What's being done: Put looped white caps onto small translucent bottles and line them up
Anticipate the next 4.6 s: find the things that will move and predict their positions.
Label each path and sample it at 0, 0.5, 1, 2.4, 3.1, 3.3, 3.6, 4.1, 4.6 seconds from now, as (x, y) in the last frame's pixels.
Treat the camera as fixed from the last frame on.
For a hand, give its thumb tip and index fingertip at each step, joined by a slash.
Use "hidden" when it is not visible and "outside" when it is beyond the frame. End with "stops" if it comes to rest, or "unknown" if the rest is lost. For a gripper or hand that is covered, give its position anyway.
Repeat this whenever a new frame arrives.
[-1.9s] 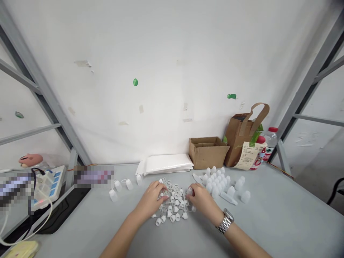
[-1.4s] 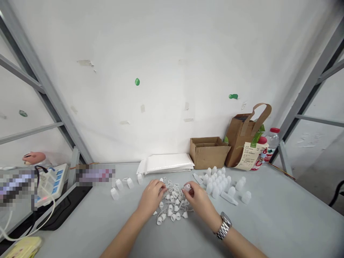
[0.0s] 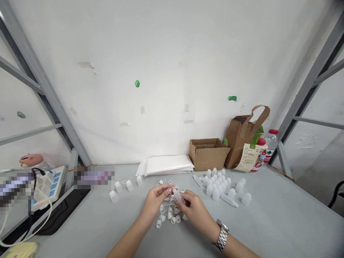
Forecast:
left hand: (173, 189)/(174, 187) (172, 191)/(170, 190) (174, 191)/(175, 190) (174, 191)/(178, 189) (174, 197)/(181, 192) (174, 195)/(181, 192) (171, 193)/(179, 190) (171, 193)/(177, 190) (173, 189)/(177, 193)
right hand: (177, 200)/(178, 208) (176, 203)/(175, 207) (177, 201)/(176, 204) (174, 203)/(178, 209) (173, 203)/(174, 210) (171, 202)/(175, 213) (173, 201)/(174, 212) (174, 203)/(176, 216) (172, 203)/(174, 213)

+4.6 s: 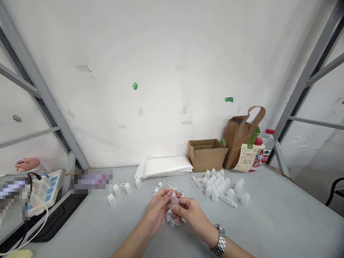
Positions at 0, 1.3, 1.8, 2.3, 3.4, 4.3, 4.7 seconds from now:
left hand: (172, 190)/(175, 195) (170, 195)/(178, 193) (172, 193)/(177, 191) (173, 195)/(179, 191) (174, 194)/(179, 190) (174, 197)/(179, 188) (170, 195)/(179, 187)
right hand: (171, 205)/(173, 215) (174, 203)/(175, 218) (172, 200)/(175, 208) (174, 201)/(173, 207) (171, 205)/(170, 208) (175, 202)/(174, 207) (174, 202)/(173, 206)

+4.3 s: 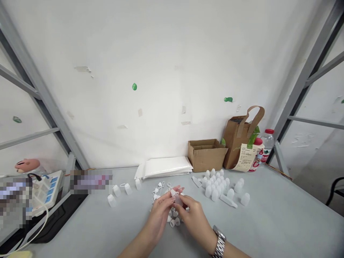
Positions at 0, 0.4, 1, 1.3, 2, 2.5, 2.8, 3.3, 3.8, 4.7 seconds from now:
small translucent bottle: (177, 200) (177, 199) (177, 201) (175, 202) (175, 199) (175, 197) (177, 192) (176, 195) (174, 198) (177, 201)
looped white cap: (173, 193) (173, 191) (173, 193) (171, 194) (170, 191) (170, 190) (174, 186) (172, 189) (170, 192) (172, 194)
left hand: (174, 197)/(179, 188) (170, 195)/(179, 187) (172, 195)/(179, 190) (173, 196)/(179, 192) (170, 192)/(177, 189) (170, 192)/(175, 182) (157, 186)/(158, 183) (158, 199)/(161, 198) (165, 185)/(167, 183) (171, 191)/(172, 188)
right hand: (175, 202)/(174, 207) (174, 203)/(173, 207) (175, 205)/(174, 206) (176, 207)/(172, 206) (174, 204)/(175, 203) (173, 201)/(175, 194) (177, 195)/(182, 180) (175, 199)/(177, 191) (173, 203)/(177, 202) (181, 190)/(175, 205)

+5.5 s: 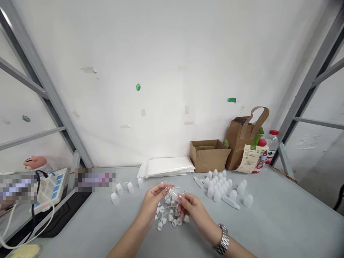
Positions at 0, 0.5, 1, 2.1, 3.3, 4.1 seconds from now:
small translucent bottle: (176, 196) (176, 197) (175, 198) (183, 188) (178, 199) (176, 199)
looped white cap: (171, 191) (173, 192) (172, 193) (178, 181) (173, 196) (170, 197)
left hand: (170, 188)/(171, 187) (171, 189)/(172, 188) (171, 190)/(172, 189) (164, 186)/(166, 178) (164, 186)/(164, 178) (170, 189)/(170, 185)
right hand: (179, 194)/(179, 205) (178, 197)/(177, 208) (176, 198)/(176, 207) (183, 190)/(182, 193) (177, 201)/(178, 202) (177, 203)/(179, 205)

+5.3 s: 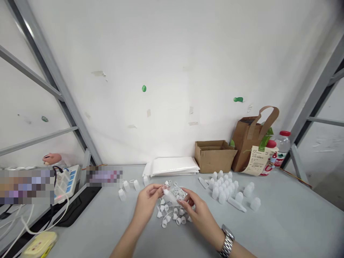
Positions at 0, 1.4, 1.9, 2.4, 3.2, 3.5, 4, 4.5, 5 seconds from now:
small translucent bottle: (171, 197) (113, 205) stops
looped white cap: (165, 191) (110, 199) stops
small translucent bottle: hidden hidden hidden hidden (206, 195) (201, 194) (187, 192) (183, 198) (183, 197)
looped white cap: hidden hidden hidden hidden hidden (176, 200) (173, 189) (177, 190) (178, 191)
left hand: (166, 187)/(166, 189) (112, 192)/(108, 196) (173, 194)/(173, 192) (174, 199)/(172, 196) (180, 203)/(181, 199) (180, 202)/(181, 201) (174, 189)/(173, 186) (178, 192)/(178, 190) (179, 191)/(178, 187)
right hand: (182, 199)/(180, 189) (183, 198)/(180, 190) (209, 183)/(208, 183) (215, 186)/(213, 188) (209, 189)/(207, 192) (201, 194)/(201, 197) (185, 196)/(188, 200) (181, 204)/(183, 207) (182, 201)/(184, 207)

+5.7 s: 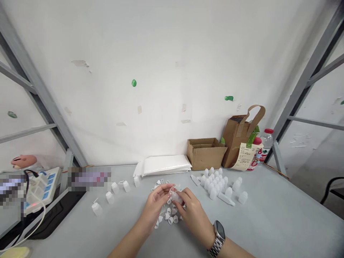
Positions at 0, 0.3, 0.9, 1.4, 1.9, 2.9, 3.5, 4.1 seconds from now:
right hand: (176, 200)/(172, 196) (173, 202)/(174, 202) (176, 200)/(173, 199) (175, 200)/(174, 202) (175, 202)/(174, 203) (170, 206)/(170, 211) (169, 204)/(174, 204) (170, 202)/(170, 203)

